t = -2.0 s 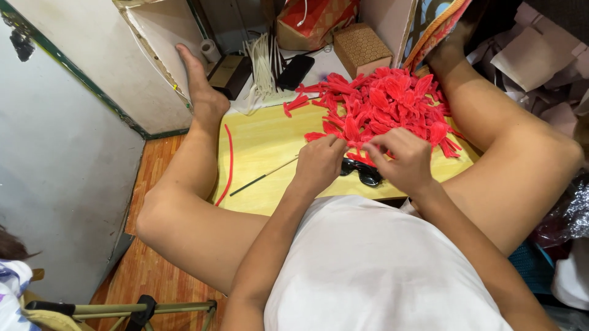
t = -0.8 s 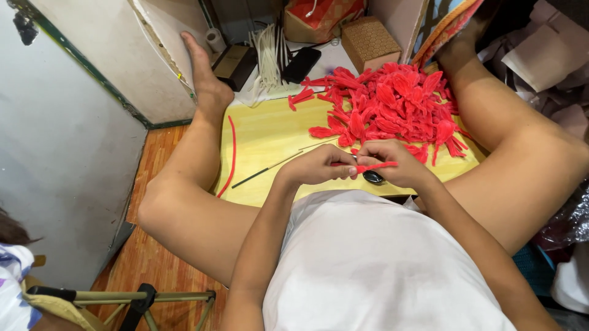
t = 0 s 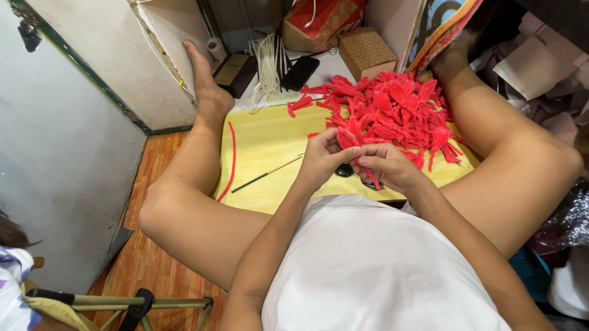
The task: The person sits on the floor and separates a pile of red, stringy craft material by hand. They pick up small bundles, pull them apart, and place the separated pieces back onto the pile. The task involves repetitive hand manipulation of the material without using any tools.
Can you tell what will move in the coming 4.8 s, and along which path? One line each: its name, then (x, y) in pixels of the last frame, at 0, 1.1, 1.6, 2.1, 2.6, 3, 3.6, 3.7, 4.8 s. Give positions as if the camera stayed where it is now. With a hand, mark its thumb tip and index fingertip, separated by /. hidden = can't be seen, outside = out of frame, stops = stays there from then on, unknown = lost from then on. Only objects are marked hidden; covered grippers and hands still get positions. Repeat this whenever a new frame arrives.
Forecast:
red pipe-cleaner petal: (352, 147) (355, 145) (350, 153) (355, 144) (360, 142) (380, 127) (351, 153) (353, 144) (368, 138)
left hand: (362, 151)/(355, 139) (346, 133)/(349, 133) (348, 138)/(354, 145) (348, 137)/(356, 141) (361, 146)/(360, 147) (349, 142)/(351, 139) (346, 138)/(354, 136) (341, 135)/(342, 128) (192, 45)/(192, 51)
right hand: (359, 160)/(353, 159) (362, 157)/(357, 164) (354, 162)/(360, 171) (363, 153)/(356, 162) (367, 150)/(359, 154) (387, 138)/(379, 143) (360, 155)/(359, 168) (365, 150)/(363, 163) (369, 150)/(373, 158)

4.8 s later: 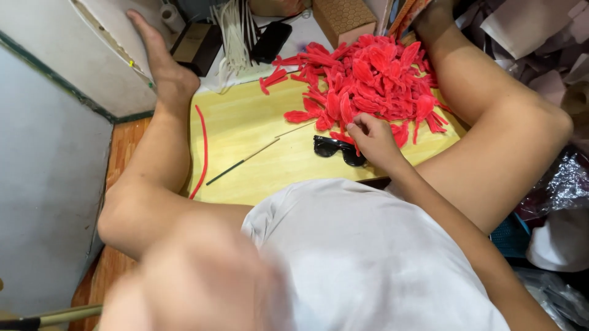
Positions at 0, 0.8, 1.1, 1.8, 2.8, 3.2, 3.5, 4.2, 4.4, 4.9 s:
bundle of red pipe cleaners with twisted stems: (273, 80) (276, 96) (279, 94) (306, 106) (265, 90) (343, 122) (316, 111) (341, 111) (338, 113) (323, 129)
left hand: (125, 14)/(132, 22) (274, 112)/(269, 109) (281, 118)/(277, 108) (298, 96)/(299, 99) (272, 98)/(259, 94) (336, 136)/(323, 114) (319, 124)/(309, 108) (320, 122)/(315, 111) (316, 121)/(306, 111) (264, 99)/(249, 111)
right hand: (350, 125)/(355, 134) (384, 61)/(400, 51) (332, 97)/(343, 62) (325, 118)/(328, 88) (318, 146)/(321, 151) (397, 91)/(393, 97) (355, 100)/(354, 99) (333, 113)/(332, 120) (331, 116)/(330, 124) (320, 145)/(325, 152)

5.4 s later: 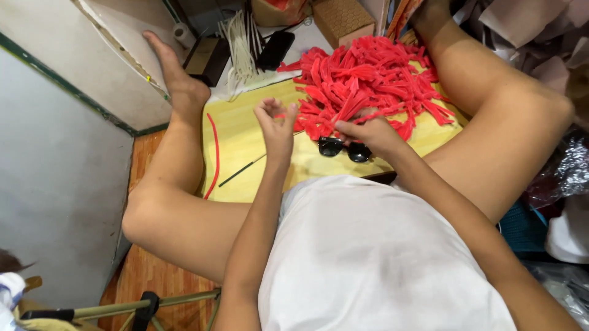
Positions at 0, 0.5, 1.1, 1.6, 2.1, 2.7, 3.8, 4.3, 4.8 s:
bundle of red pipe cleaners with twisted stems: (341, 120) (366, 96) (347, 119) (330, 109) (340, 110) (343, 110) (313, 108) (330, 116) (322, 110)
left hand: (295, 104)/(277, 100) (322, 111)/(324, 117) (336, 123)/(338, 120) (325, 118)/(324, 109) (337, 124)/(337, 124) (326, 126)/(329, 111) (312, 111)/(314, 115) (325, 120)/(326, 129) (313, 112)/(316, 117)
right hand: (336, 127)/(339, 129) (355, 102)/(355, 106) (341, 135)/(341, 104) (376, 88)/(373, 84) (400, 76)/(399, 82) (343, 115)/(342, 114) (340, 122)/(340, 129) (356, 107)/(358, 102) (348, 123)/(355, 128)

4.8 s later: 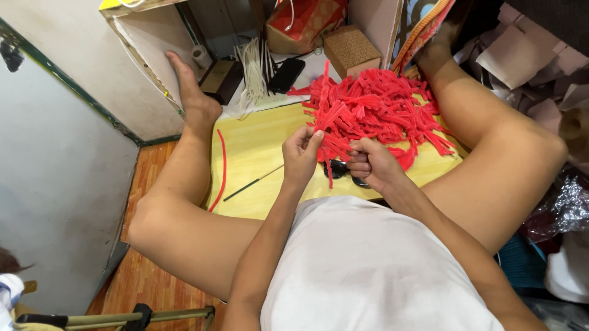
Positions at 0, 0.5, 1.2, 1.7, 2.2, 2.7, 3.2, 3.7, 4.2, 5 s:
bundle of red pipe cleaners with twisted stems: (329, 133) (335, 141) (329, 139) (327, 130) (304, 120) (299, 124) (341, 134) (346, 136) (355, 139) (358, 137)
left hand: (322, 134)/(324, 139) (327, 139)/(327, 149) (317, 136)/(319, 143) (315, 131)/(318, 136) (312, 130)/(311, 131) (304, 130)/(303, 135) (343, 144)/(340, 143) (329, 138)/(333, 141) (304, 128)/(320, 131) (340, 144)/(350, 142)
right hand: (353, 147)/(360, 152) (362, 137)/(357, 129) (351, 150)/(351, 159) (352, 142)/(358, 160) (352, 148)/(357, 161) (366, 136)/(363, 160) (349, 145)/(349, 138) (364, 134)/(362, 135) (355, 142)/(353, 152) (359, 140)/(355, 150)

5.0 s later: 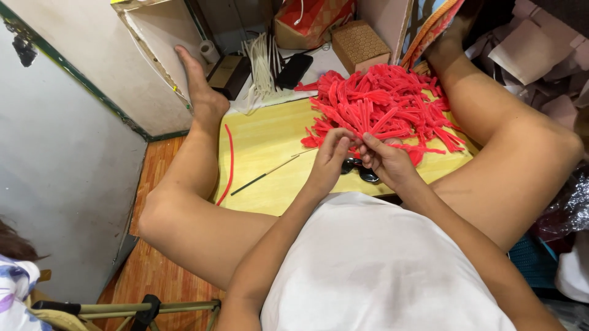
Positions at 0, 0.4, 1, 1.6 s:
bundle of red pipe cleaners with twisted stems: (364, 131) (358, 143) (358, 136) (372, 148)
left hand: (346, 138)/(356, 136) (335, 134)/(366, 133) (348, 144)/(357, 130) (364, 159)/(372, 152)
right hand: (365, 135)/(361, 145) (348, 152)/(352, 161) (389, 122)/(384, 118) (425, 112)/(410, 114)

